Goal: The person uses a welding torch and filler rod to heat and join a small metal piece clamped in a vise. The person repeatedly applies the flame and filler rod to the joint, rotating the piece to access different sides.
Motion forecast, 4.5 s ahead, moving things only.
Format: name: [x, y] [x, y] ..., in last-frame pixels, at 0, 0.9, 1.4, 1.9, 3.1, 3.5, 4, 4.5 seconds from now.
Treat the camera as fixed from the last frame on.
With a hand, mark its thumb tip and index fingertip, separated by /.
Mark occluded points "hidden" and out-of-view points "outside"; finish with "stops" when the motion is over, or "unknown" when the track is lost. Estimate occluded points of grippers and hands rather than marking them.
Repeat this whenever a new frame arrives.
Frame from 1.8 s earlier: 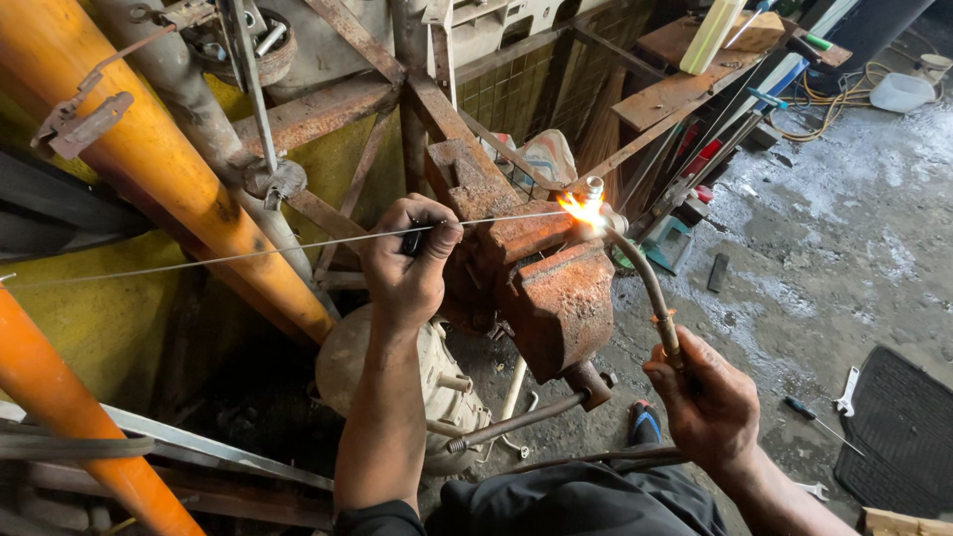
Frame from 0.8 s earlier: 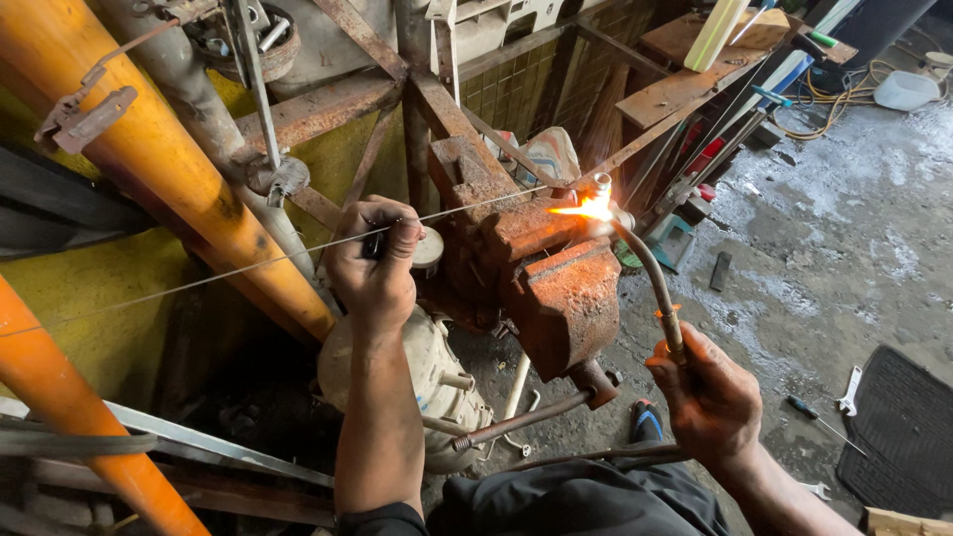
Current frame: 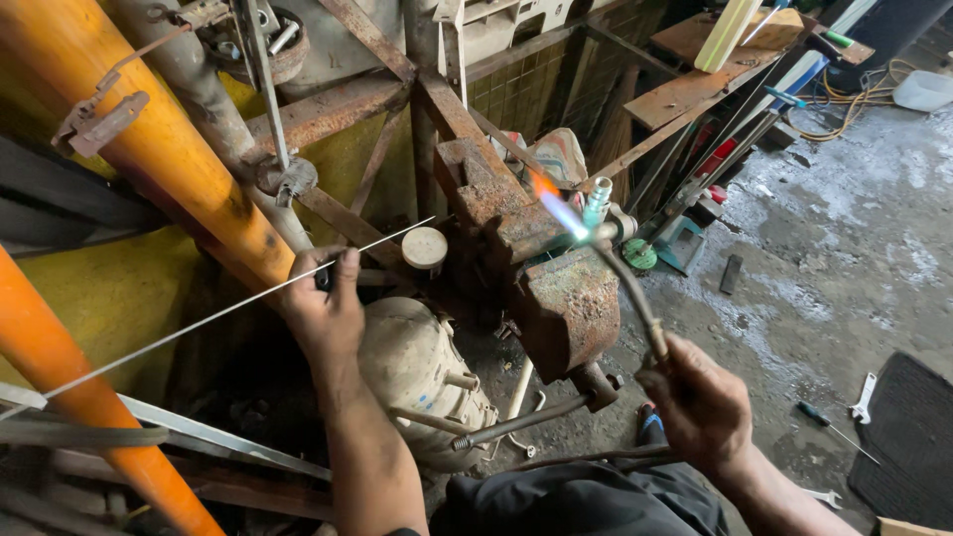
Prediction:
gas welding torch: [654, 331] [659, 313] [609, 333] [602, 328] [602, 325] [599, 328] stops
thin metal filler rod: [231, 307] [383, 440] [389, 431] [398, 426] [425, 415] stops
left hand: [355, 248]/[345, 256] [433, 382]/[414, 379] [466, 322]/[453, 322] [463, 331]/[452, 329] [474, 333]/[461, 335] stops
right hand: [644, 377]/[658, 331] [663, 355]/[652, 317] [624, 373]/[613, 335] [617, 367]/[608, 328] [617, 364]/[605, 323] [613, 366]/[603, 326] stops

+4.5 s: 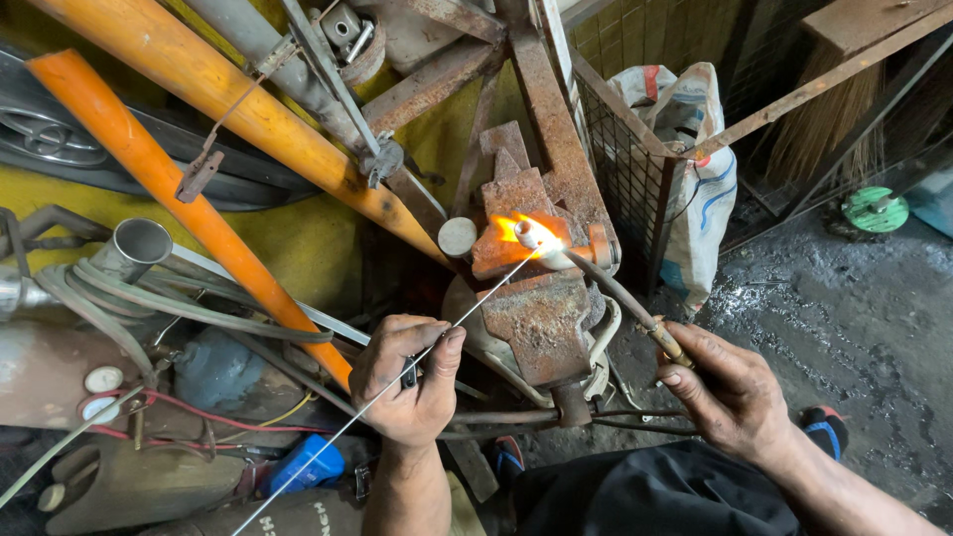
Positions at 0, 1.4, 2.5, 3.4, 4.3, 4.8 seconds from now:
gas welding torch: [658, 332] [691, 330] [692, 354] [681, 354] [689, 356] [672, 356]
thin metal filler rod: [384, 390] [306, 350] [404, 374] [411, 377] [422, 370] [426, 374]
left hand: [456, 327]/[439, 327] [400, 285]/[399, 288] [452, 342]/[429, 335] [469, 340]/[444, 332] [468, 342]/[442, 333] [480, 341]/[450, 334]
right hand: [666, 377]/[663, 329] [690, 380]/[695, 331] [704, 411]/[707, 353] [693, 410]/[694, 352] [699, 410]/[703, 352] [687, 410]/[689, 355]

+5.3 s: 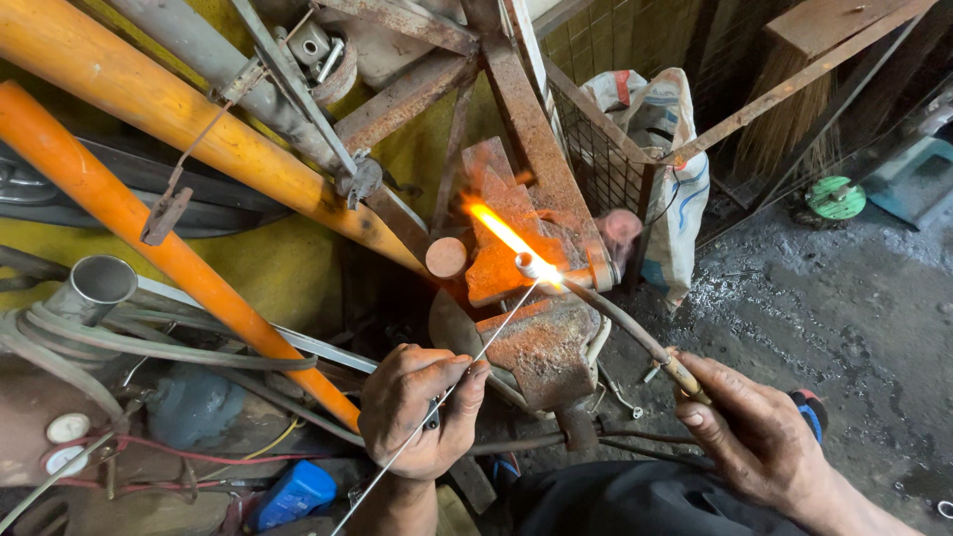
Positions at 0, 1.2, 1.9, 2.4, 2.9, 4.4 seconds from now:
gas welding torch: [667, 362] [664, 361] [660, 364] [658, 365] [680, 347] outside
thin metal filler rod: [435, 408] [454, 407] [461, 408] [462, 409] [462, 410] hidden
left hand: [486, 367]/[459, 361] [498, 367]/[471, 362] [500, 367]/[474, 362] [501, 367]/[478, 361] [490, 387]/[460, 384] [742, 393]/[730, 378]
right hand: [687, 413]/[682, 357] [683, 412]/[678, 359] [682, 413]/[675, 359] [680, 415]/[673, 360] [698, 405]/[692, 353] [896, 254]/[875, 231]

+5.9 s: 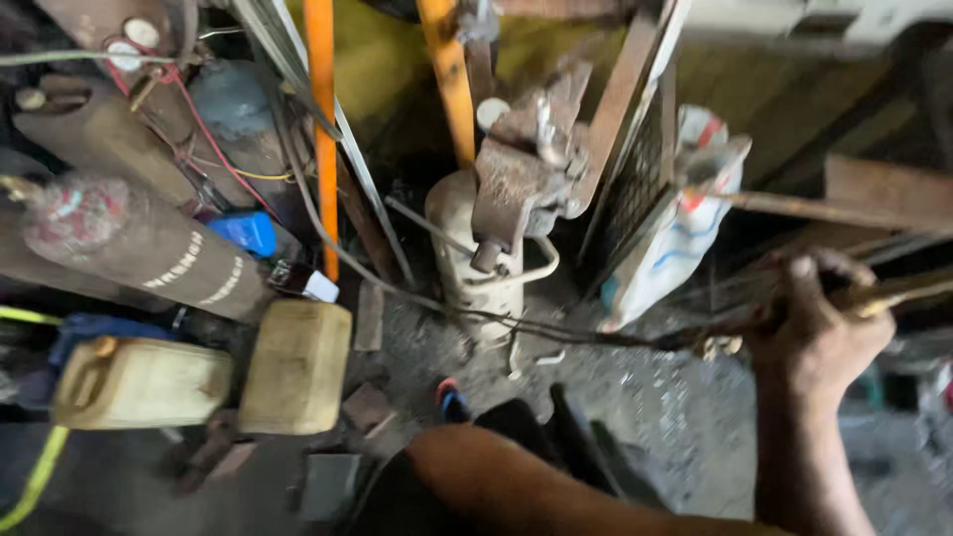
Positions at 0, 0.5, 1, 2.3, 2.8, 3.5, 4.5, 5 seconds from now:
gas welding torch: [893, 290] [929, 268] [881, 237] [769, 227] [693, 230] [687, 236] [788, 305] [767, 300]
thin metal filler rod: hidden hidden [194, 424] [171, 153] [337, 104] [374, 98] [351, 171] [310, 171]
right hand: [796, 263]/[807, 262] [774, 271]/[785, 262] [814, 253]/[812, 252] [738, 256]/[741, 265] [690, 266]/[688, 250] [679, 270]/[681, 254] [765, 334]/[758, 336] [761, 337]/[749, 320]

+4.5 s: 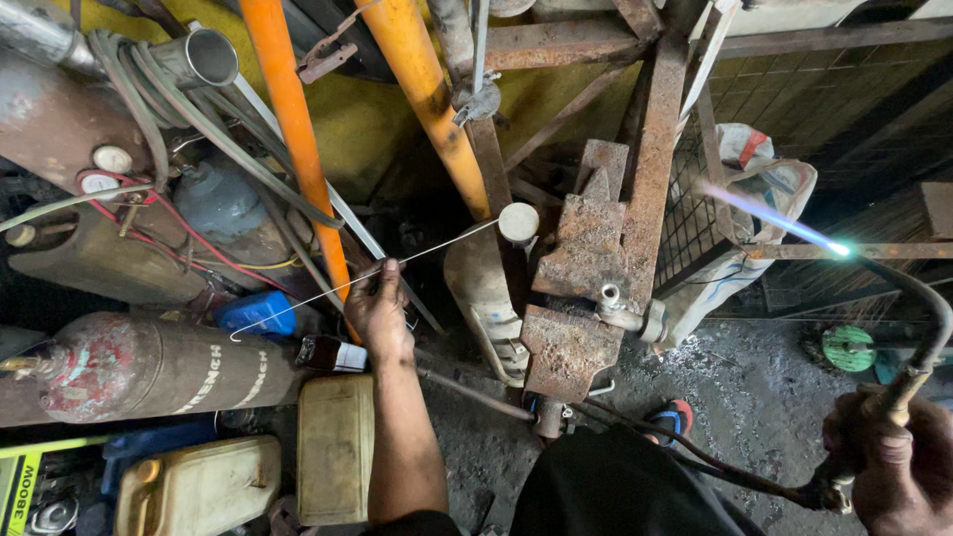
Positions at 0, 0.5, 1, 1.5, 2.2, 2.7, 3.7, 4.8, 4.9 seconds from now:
gas welding torch: [908, 380] [889, 390] [736, 363] [725, 365] [726, 368] [725, 368] [724, 357] [698, 338] [697, 337]
thin metal filler rod: [365, 277] [325, 309] [452, 467] [449, 479] [447, 475] [451, 475] [428, 477] [389, 476] [390, 475]
left hand: [392, 262]/[389, 260] [347, 301]/[342, 301] [404, 529]/[385, 525] [426, 514]/[401, 512] outside [418, 516]/[398, 517] [419, 493]/[397, 489] [418, 447]/[397, 450] [420, 446]/[399, 450]
right hand: [885, 421]/[871, 414] [892, 445]/[865, 410] [794, 405]/[774, 369] [782, 408]/[759, 369] [787, 413]/[764, 372] [786, 419]/[763, 372] [778, 403]/[758, 364] [747, 391]/[726, 358] [748, 392]/[728, 360]

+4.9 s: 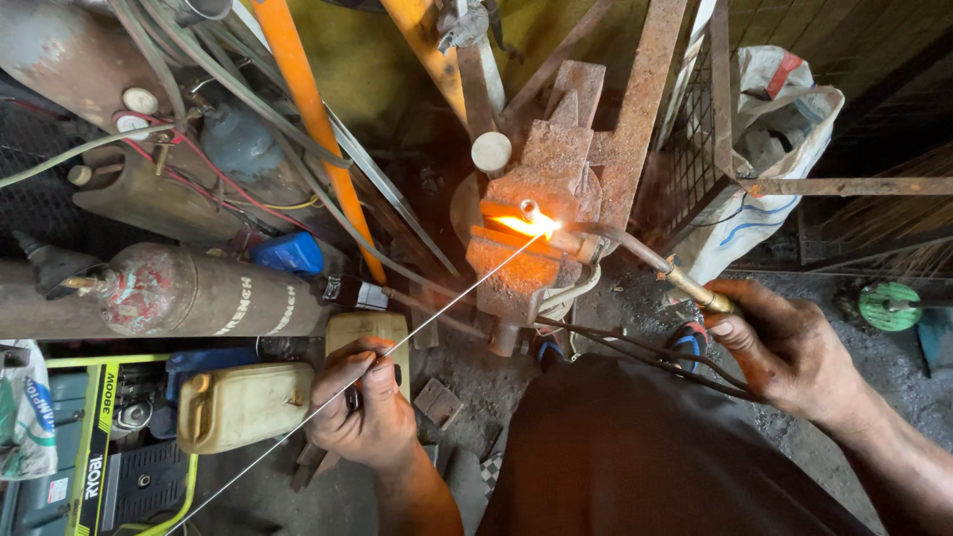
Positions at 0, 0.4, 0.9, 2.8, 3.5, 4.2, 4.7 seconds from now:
gas welding torch: [675, 275] [675, 277] [670, 278] hidden [683, 403] [671, 431] [595, 368]
thin metal filler rod: [354, 378] [359, 381] [360, 382] hidden [295, 140] [348, 152] [350, 222]
left hand: [384, 357]/[363, 358] [379, 361]/[363, 359] [384, 356]/[367, 358] [390, 280]/[388, 279] [324, 136]/[322, 135] [377, 150]/[377, 150] [314, 227]/[303, 207]
right hand: [717, 330]/[704, 299] [719, 332]/[704, 301] [712, 331]/[697, 303] [564, 100]/[635, 36] [652, 423]/[654, 406] [634, 452]/[646, 431] [569, 409]/[587, 388]

